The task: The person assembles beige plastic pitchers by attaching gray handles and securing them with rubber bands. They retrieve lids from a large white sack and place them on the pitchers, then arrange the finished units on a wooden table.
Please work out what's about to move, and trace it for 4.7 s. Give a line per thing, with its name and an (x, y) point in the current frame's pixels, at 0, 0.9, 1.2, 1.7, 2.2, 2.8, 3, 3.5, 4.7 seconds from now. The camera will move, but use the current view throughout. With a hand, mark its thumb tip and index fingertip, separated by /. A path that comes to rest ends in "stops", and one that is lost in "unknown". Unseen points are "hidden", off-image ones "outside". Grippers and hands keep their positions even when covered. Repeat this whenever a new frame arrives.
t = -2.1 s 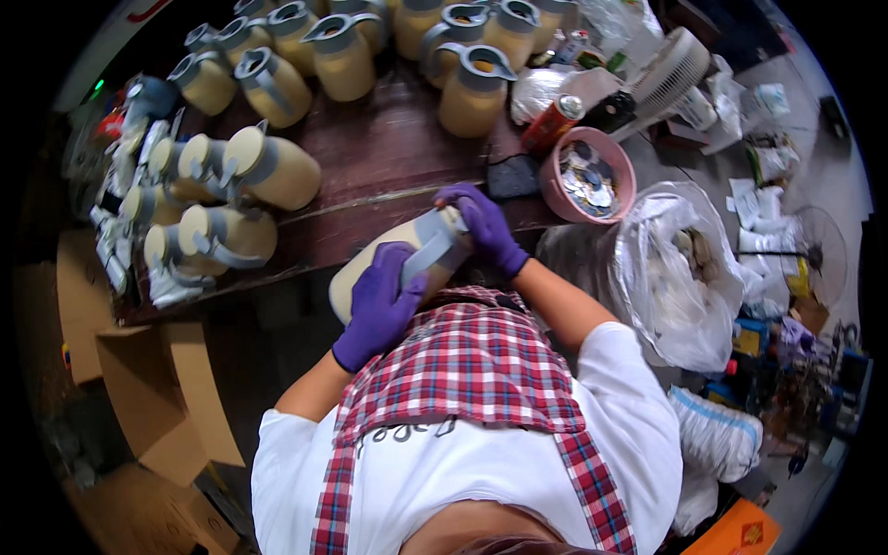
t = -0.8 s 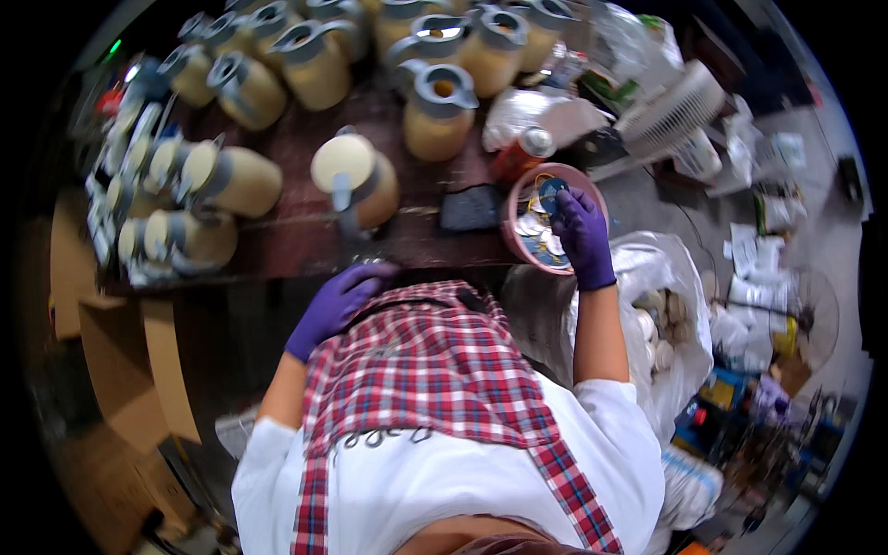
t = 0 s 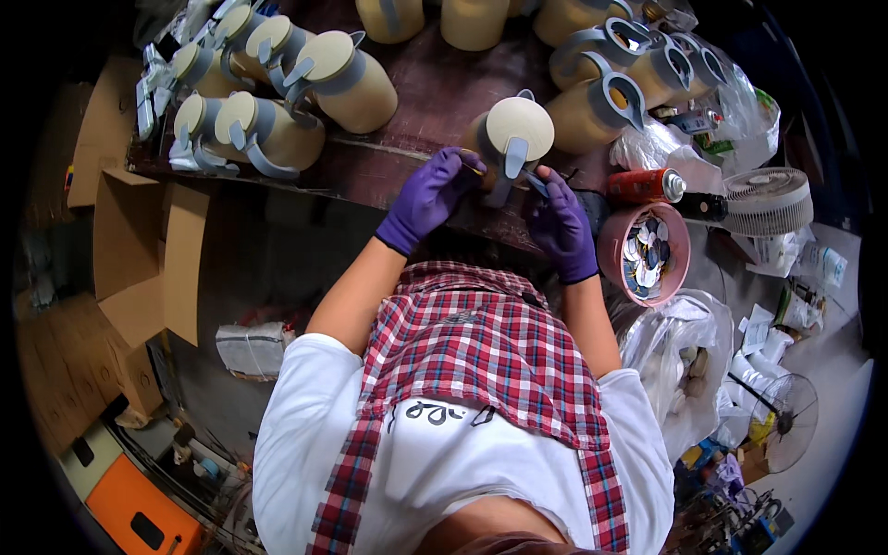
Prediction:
beige pitcher with gray handle: (508, 143) (508, 143) (508, 143) (487, 162) (448, 156) (403, 140) stops
beige pitcher with gray handle: (591, 114) (591, 114) (591, 114) (591, 114) (591, 114) (591, 114) (592, 126) (525, 158) (518, 154)
round tag with elastic band: (537, 185) (498, 209) (480, 204) (438, 159) (406, 128) (375, 136) (365, 139) (341, 146) (341, 146)
round tag with elastic band: hidden hidden hidden hidden hidden hidden hidden (649, 256) (529, 202)
left hand: (452, 165)/(472, 160) (428, 194)/(437, 182) (457, 213)/(467, 190) (453, 214)/(467, 209) (350, 174)/(334, 147) (561, 69)/(597, 56) (561, 88)/(575, 74) (481, 189)/(469, 174) (456, 171)/(466, 170)
right hand: (550, 189)/(538, 169) (494, 213)/(499, 204) (485, 217)/(490, 206) (494, 198)/(480, 169) (470, 193)/(487, 160) (603, 253)/(602, 234) (663, 273)/(668, 258) (660, 252)/(662, 250) (538, 207)/(532, 195)

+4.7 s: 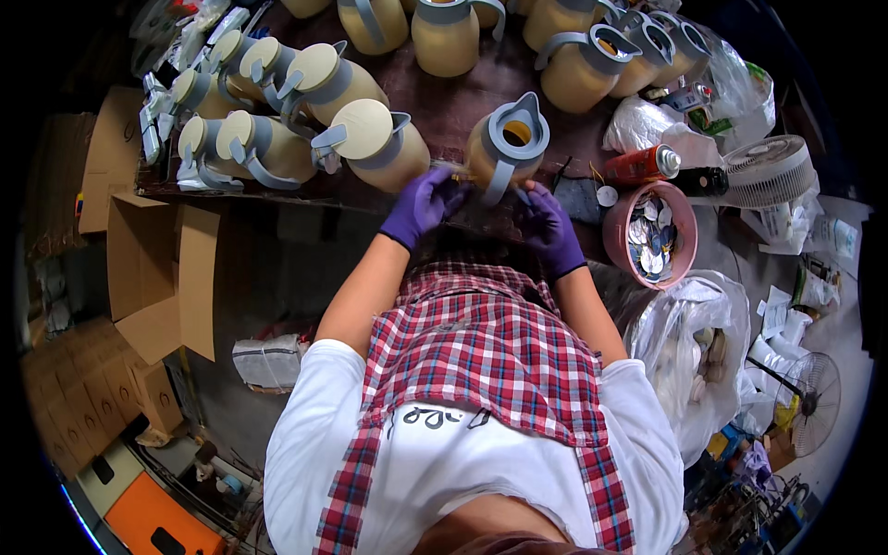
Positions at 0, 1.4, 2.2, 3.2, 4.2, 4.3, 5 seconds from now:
beige pitcher with gray handle: (505, 147) (485, 124) (492, 124) (580, 242) (572, 248) (578, 251) (558, 231)
beige pitcher lid: hidden hidden hidden (686, 279) (664, 275) (673, 280) (639, 214)
round tag with elastic band: (522, 194) hidden (447, 133) (651, 217) (643, 225) (630, 202) (607, 192)
left hand: (445, 170)/(455, 168) (401, 137)/(426, 114) (459, 153)/(446, 142) (568, 191)/(568, 186) (591, 274)/(602, 250) (568, 232)/(569, 211) (590, 253)/(583, 236)
right hand: (531, 198)/(524, 186) (482, 164)/(480, 156) (685, 350)/(701, 357) (643, 299)/(691, 240) (671, 223)/(671, 170) (689, 249)/(683, 190) (644, 200)/(630, 177)

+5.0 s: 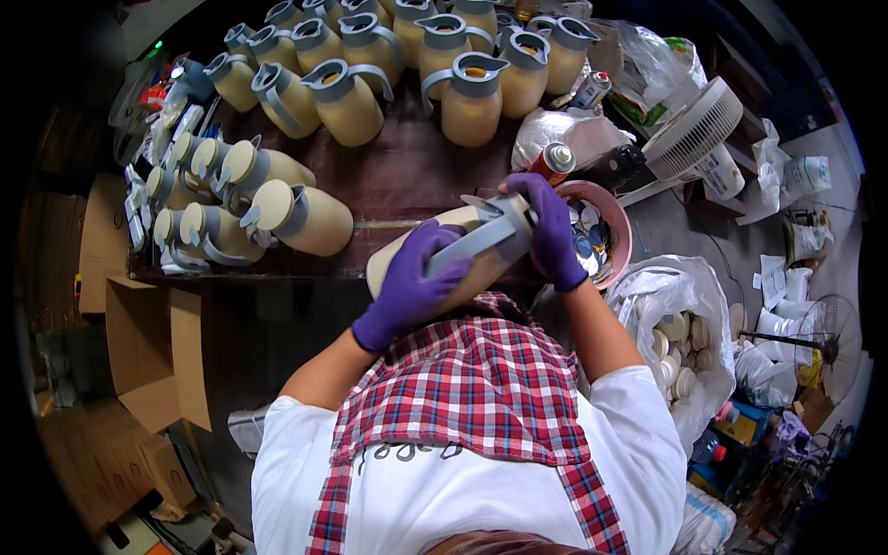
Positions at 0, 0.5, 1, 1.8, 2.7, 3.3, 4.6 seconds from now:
beige pitcher with gray handle: (451, 254) (413, 159) (376, 183) (223, 101) (222, 111) stops
beige pitcher with gray handle: (287, 101) (287, 101) (287, 101) (287, 101) (333, 146) (403, 216) (380, 215)
beige pitcher lid: (522, 215) (410, 131) (371, 155) (205, 83) (200, 96) stops
round tag with elastic band: (479, 204) (386, 181) (390, 210) (237, 100) hidden hidden hidden
left hand: (467, 263)/(461, 250) (403, 221)/(391, 198) (316, 290)/(308, 278) (321, 254)/(314, 244) (339, 326)/(344, 316) (384, 240)/(382, 207) (381, 258)/(441, 250)
right hand: (526, 201)/(508, 185) (475, 200)/(488, 158) (392, 159)/(396, 109) (211, 95)/(211, 67) (383, 132)/(372, 36) (571, 243)/(577, 222) (464, 246)/(451, 227)

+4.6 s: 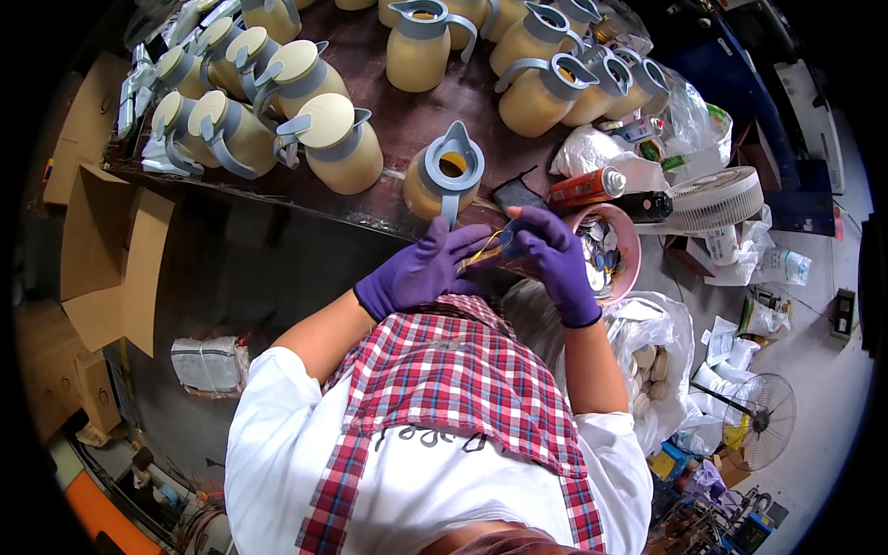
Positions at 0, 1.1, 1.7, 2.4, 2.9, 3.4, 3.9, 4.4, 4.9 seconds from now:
beige pitcher with gray handle: (444, 178) (444, 178) (431, 176) (446, 174) (405, 163) (497, 274) (502, 258) (477, 222) (460, 257)
beige pitcher lid: hidden hidden hidden hidden hidden (584, 257) (595, 236) (566, 249) (532, 259)
round tag with elastic band: (512, 239) (464, 224) hidden hidden hidden hidden hidden hidden hidden
left hand: (446, 224)/(493, 231) (397, 202)/(407, 193) (419, 213)/(426, 192) (381, 171)/(364, 141) (376, 177)/(373, 164) (513, 268)/(520, 225) (547, 249)/(548, 209) (537, 282)/(550, 250) (471, 235)/(485, 190)
right hand: (522, 236)/(511, 212) (478, 237)/(466, 208) (437, 204)/(443, 197) (430, 219)/(425, 192) (638, 337)/(649, 331) (607, 262)/(608, 229) (586, 219)/(569, 194) (573, 214)/(574, 184) (528, 246)/(506, 207)

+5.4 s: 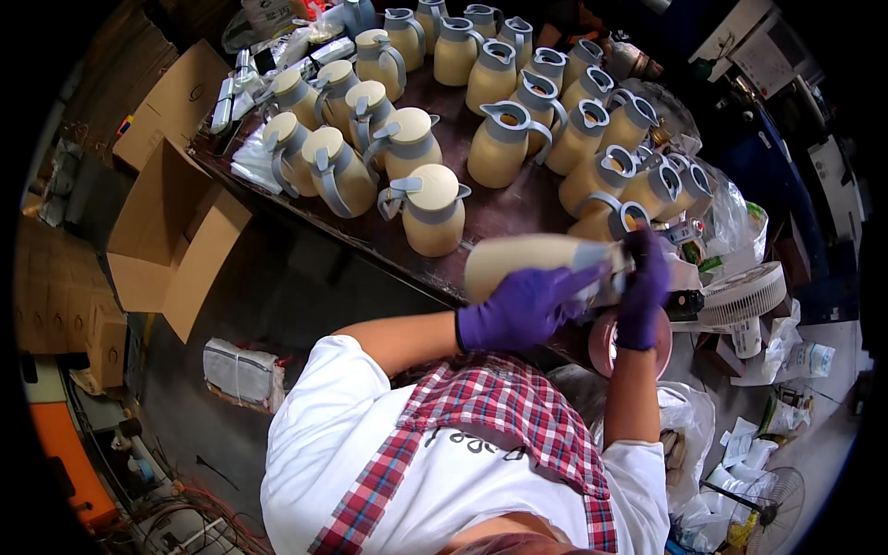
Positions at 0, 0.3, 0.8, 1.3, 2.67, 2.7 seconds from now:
beige pitcher with gray handle: (544, 272) (488, 13) (408, 85) (417, 96) stops
beige pitcher with gray handle: (499, 146) (499, 146) (499, 146) (528, 218) (532, 251) (532, 251)
beige pitcher lid: (619, 272) outside (413, 58) (477, 59) hidden hidden
left hand: (576, 307)/(597, 262) (433, 29)/(432, 3) (379, 84)/(374, 75) (461, 163)/(474, 140) (529, 309)/(541, 323) (522, 315)/(531, 325)
right hand: (643, 248)/(633, 230) (613, 281)/(604, 266) (537, 161)/(550, 136) (504, 254)/(518, 247) (563, 315)/(560, 307) (556, 314)/(552, 306)

